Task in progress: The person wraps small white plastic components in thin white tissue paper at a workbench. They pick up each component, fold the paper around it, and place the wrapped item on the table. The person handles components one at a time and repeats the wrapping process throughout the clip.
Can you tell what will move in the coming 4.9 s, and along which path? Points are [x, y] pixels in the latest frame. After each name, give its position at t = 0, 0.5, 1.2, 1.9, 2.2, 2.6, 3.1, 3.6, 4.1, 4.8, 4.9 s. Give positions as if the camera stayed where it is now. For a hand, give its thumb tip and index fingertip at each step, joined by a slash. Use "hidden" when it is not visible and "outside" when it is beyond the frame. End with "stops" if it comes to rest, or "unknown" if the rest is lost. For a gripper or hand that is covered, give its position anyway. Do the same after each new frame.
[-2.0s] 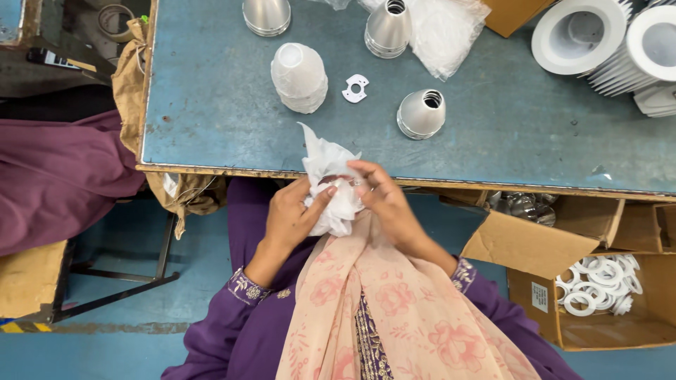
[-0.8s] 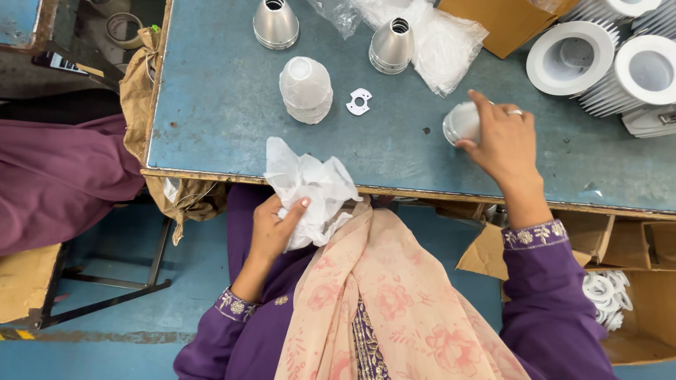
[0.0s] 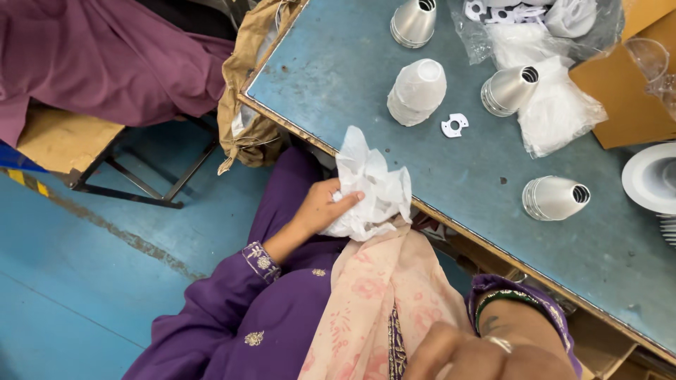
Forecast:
crumpled white tissue paper bunch: [370, 192] outside [242, 45] hidden hidden hidden hidden hidden hidden hidden hidden
stack of tissue-wrapped cones: [416, 92] [416, 92] [416, 92] [416, 92] [416, 92] [416, 92] [394, 108] [467, 170] [464, 158] [471, 149] [463, 144]
silver cone reflector: hidden hidden hidden hidden hidden hidden hidden hidden [516, 163] [496, 172] [508, 170]
left hand: [359, 198]/[361, 193] [131, 12]/[129, 2] [347, 174]/[343, 177] [308, 124]/[305, 123] [278, 54]/[277, 48] [403, 111]/[393, 87] [398, 138]/[380, 77] [452, 193]/[477, 142] [455, 183]/[467, 123] [457, 178]/[478, 150] [446, 162]/[468, 142]
right hand: outside [404, 164]/[411, 152] [392, 170]/[399, 163] [395, 140]/[403, 130] [420, 167]/[429, 161] [458, 185]/[470, 182] [439, 186]/[448, 179] [435, 177]/[491, 160] [523, 182]/[509, 153] [495, 186]/[506, 162] [507, 188]/[506, 162]

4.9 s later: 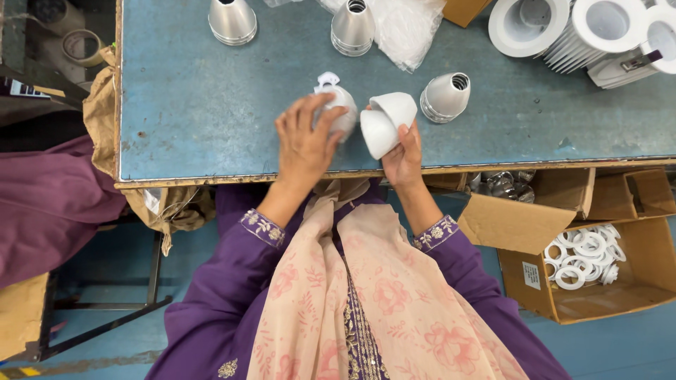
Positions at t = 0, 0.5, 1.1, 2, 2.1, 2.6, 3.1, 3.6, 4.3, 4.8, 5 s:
stack of tissue-wrapped cones: [336, 112] [299, 94] stops
silver cone reflector: [397, 109] [347, 124] [355, 119] [372, 127] [367, 126] [352, 141] [373, 137] [374, 126] [355, 139] [351, 143] [339, 140]
silver cone reflector: [378, 134] hidden hidden [253, 120] stops
white tissue paper: hidden hidden hidden hidden hidden hidden [353, 154] [351, 146] [331, 140] [331, 148] [324, 144]
left hand: [339, 133]/[342, 106] [357, 205]/[352, 184] [306, 202]/[296, 178] [239, 138]/[226, 118] [291, 166]/[289, 149] [358, 153]/[359, 136] [316, 168]/[319, 174] [337, 165]/[334, 139] [327, 144]/[331, 131] [323, 170]/[329, 160] [334, 189]/[334, 178]
right hand: [403, 127]/[394, 102] [333, 143]/[365, 109] [343, 140]/[372, 105] [370, 145]/[379, 112] [371, 145]/[376, 106] [352, 168]/[361, 118] [395, 143]/[373, 112] [401, 133]/[376, 104] [350, 163]/[360, 118] [348, 163]/[355, 121] [347, 154]/[349, 122]

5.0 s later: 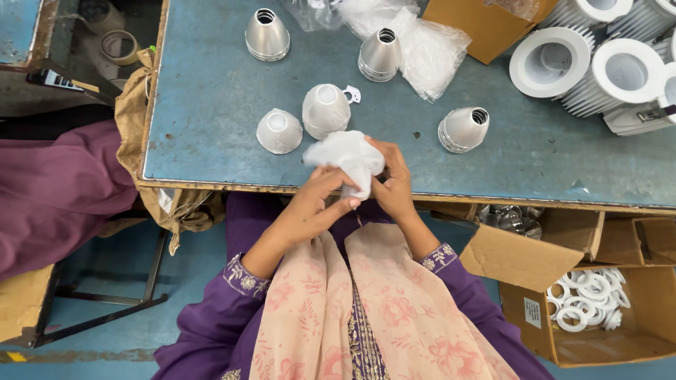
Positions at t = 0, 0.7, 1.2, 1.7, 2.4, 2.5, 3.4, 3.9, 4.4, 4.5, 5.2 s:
silver cone reflector: [359, 158] [344, 157] [485, 76] [480, 127] hidden hidden hidden hidden hidden hidden hidden
silver cone reflector: hidden hidden hidden hidden [332, 98] [346, 118] [398, 131] [379, 159] [366, 147] [370, 151] [357, 153]
silver cone reflector: hidden hidden hidden hidden hidden hidden [343, 159] [303, 133] stops
white tissue paper: [343, 160] [379, 175] [363, 206] [368, 205] [373, 206] [377, 203] [409, 195] [402, 212] [360, 210] [365, 216] [415, 193]
left hand: [349, 205]/[350, 193] [335, 162]/[341, 134] [479, 95]/[490, 54] [451, 170]/[465, 126] [344, 126]/[316, 76] [352, 139]/[333, 99] [351, 181]/[352, 139] [392, 182]/[381, 138] [362, 137]/[359, 117] [363, 138]/[361, 117] [340, 134]/[355, 126]
right hand: [364, 172]/[369, 142] [396, 165]/[400, 157] [364, 183]/[369, 164] [381, 173]/[378, 156] [368, 171]/[369, 169] [375, 167]/[375, 163] [418, 147]/[405, 149] [397, 169]/[379, 164] [355, 167]/[358, 151] [359, 167]/[365, 148] [425, 143]/[421, 145]

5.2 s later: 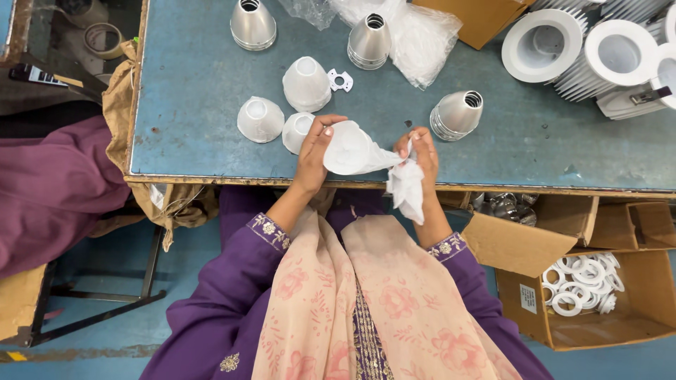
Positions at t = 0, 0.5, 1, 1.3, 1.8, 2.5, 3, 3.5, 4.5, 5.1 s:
silver cone reflector: [346, 148] [341, 145] [345, 146] [350, 147] [342, 144] [353, 148] [356, 166] [439, 169] [455, 146] [455, 146]
silver cone reflector: [299, 132] [299, 132] [299, 132] [299, 132] [299, 132] [299, 132] [299, 132] [299, 132] [299, 130] [359, 157]
white tissue paper: [407, 187] [388, 179] [396, 181] [391, 199] [366, 252] [378, 216] [385, 223] [448, 227] [361, 206] [368, 226]
white tissue paper: [370, 156] [362, 145] [371, 147] [372, 144] [346, 159] [352, 161] [341, 151] [341, 173] [281, 197] [330, 212]
left hand: [329, 129]/[344, 121] [331, 129]/[336, 118] [336, 128]/[339, 120] [338, 130]/[341, 122] [326, 125]/[327, 116] [333, 127]/[336, 120] [319, 125]/[329, 120] [323, 132]/[327, 125] [317, 153]/[306, 108] [336, 146]/[356, 141]
right hand: [416, 136]/[411, 138] [392, 126]/[398, 123] [392, 140]/[403, 123] [378, 157]/[382, 154] [335, 222]/[339, 217] [370, 164]/[368, 154] [371, 171]/[366, 174] [434, 181]/[453, 176] [341, 171]/[340, 161] [343, 172]/[355, 149]

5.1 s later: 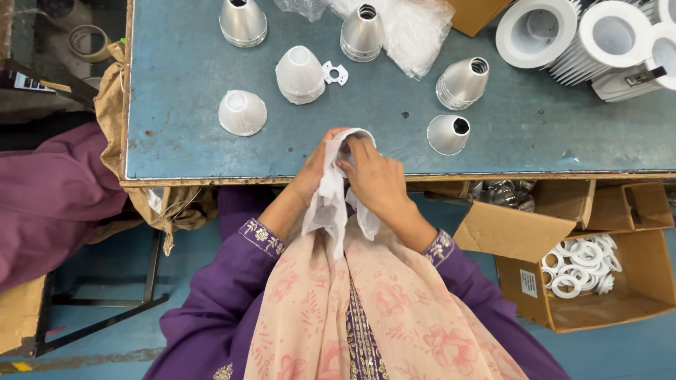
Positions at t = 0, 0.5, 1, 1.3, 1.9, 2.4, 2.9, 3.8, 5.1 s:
silver cone reflector: [242, 112] [242, 112] [242, 112] [242, 112] [242, 112] [242, 112] [242, 112] [242, 112] [300, 110]
silver cone reflector: [352, 149] [347, 152] [356, 150] [364, 154] [349, 144] [350, 155] [344, 154] [455, 133] [447, 132]
white tissue paper: [367, 218] [394, 229] [398, 208] [409, 192] [399, 190] [387, 206] [375, 197] [460, 185] [378, 191]
white tissue paper: [327, 206] [316, 204] [327, 211] [337, 214] [333, 200] [328, 201] [328, 200] [332, 163] [279, 181]
left hand: [331, 138]/[352, 133] [308, 138]/[343, 144] [334, 141]/[349, 137] [344, 150]/[359, 153] [328, 135]/[339, 130] [333, 138]/[339, 131] [326, 138]/[333, 127] [319, 136]/[306, 143] [315, 118]/[297, 90]
right hand: [339, 165]/[350, 141] [367, 190]/[373, 185] [386, 164]/[389, 153] [407, 134]/[411, 135] [391, 142]/[400, 130] [374, 150]/[359, 142] [368, 144]/[357, 148] [456, 137]/[473, 130] [372, 148]/[373, 145]

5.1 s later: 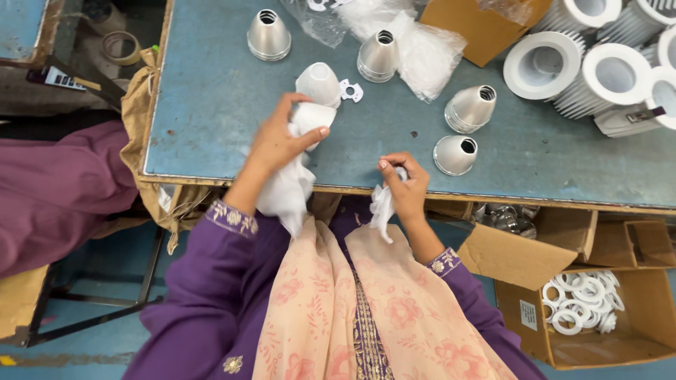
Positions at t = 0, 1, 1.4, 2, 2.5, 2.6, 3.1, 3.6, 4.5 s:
silver cone reflector: [313, 122] [341, 141] [330, 144] [337, 149] [347, 146] [352, 145] [366, 164] [475, 144] [460, 153]
white tissue paper: [383, 206] [377, 235] [367, 252] [379, 215] [383, 212] [382, 208] [381, 223] [475, 214] [355, 243]
white tissue paper: [287, 190] [321, 206] [315, 203] [317, 204] [322, 204] [326, 201] [339, 194] [336, 185] [323, 199]
left hand: [327, 131]/[312, 103] [328, 138]/[337, 122] [301, 128]/[328, 130] [305, 129]/[334, 128] [321, 139]/[335, 133] [331, 141]/[336, 143] [346, 154]/[332, 152] [324, 140]/[325, 159] [325, 143]/[311, 134]
right hand: [380, 164]/[381, 161] [363, 199]/[363, 191] [340, 212]/[339, 204] [359, 171]/[349, 157] [371, 152]/[359, 161] [374, 149]/[358, 159] [374, 174]/[364, 159] [453, 168]/[492, 130] [307, 216]/[329, 149]

